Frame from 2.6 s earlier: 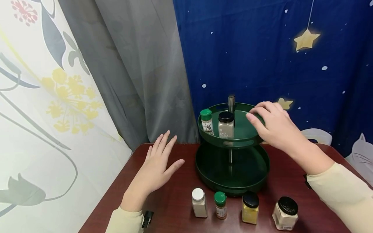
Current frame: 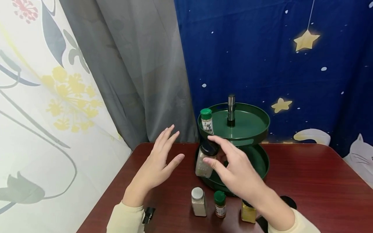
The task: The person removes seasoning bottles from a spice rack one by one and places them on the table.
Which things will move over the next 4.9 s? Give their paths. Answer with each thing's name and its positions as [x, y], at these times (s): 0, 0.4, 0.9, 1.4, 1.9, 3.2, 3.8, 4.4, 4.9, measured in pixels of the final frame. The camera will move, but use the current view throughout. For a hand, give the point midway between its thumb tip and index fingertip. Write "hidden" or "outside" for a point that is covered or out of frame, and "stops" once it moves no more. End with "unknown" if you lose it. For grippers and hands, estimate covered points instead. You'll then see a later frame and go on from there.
black-lidded jar of grey seasoning: [206, 160] [191, 175] [186, 177] [179, 187] [177, 200] [178, 201] stops
right hand: [202, 148] [188, 167] [183, 173] [174, 185] [171, 198] [176, 197] [173, 198] [184, 162] [196, 105]

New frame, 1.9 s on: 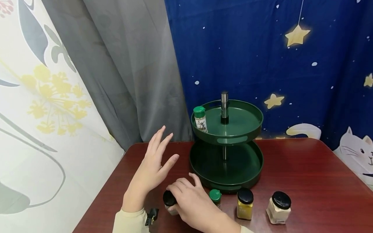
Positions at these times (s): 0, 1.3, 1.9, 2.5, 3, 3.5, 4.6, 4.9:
right hand: [165, 199] [171, 198] [168, 199] [178, 163] [189, 103] [192, 105] [197, 116] [192, 109]

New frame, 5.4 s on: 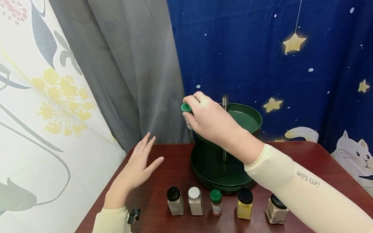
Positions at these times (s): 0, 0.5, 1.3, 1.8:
green-capped bottle with white label: [188, 116] [171, 159] [157, 196] [156, 200]
right hand: [180, 110] [163, 150] [152, 193] [151, 199]

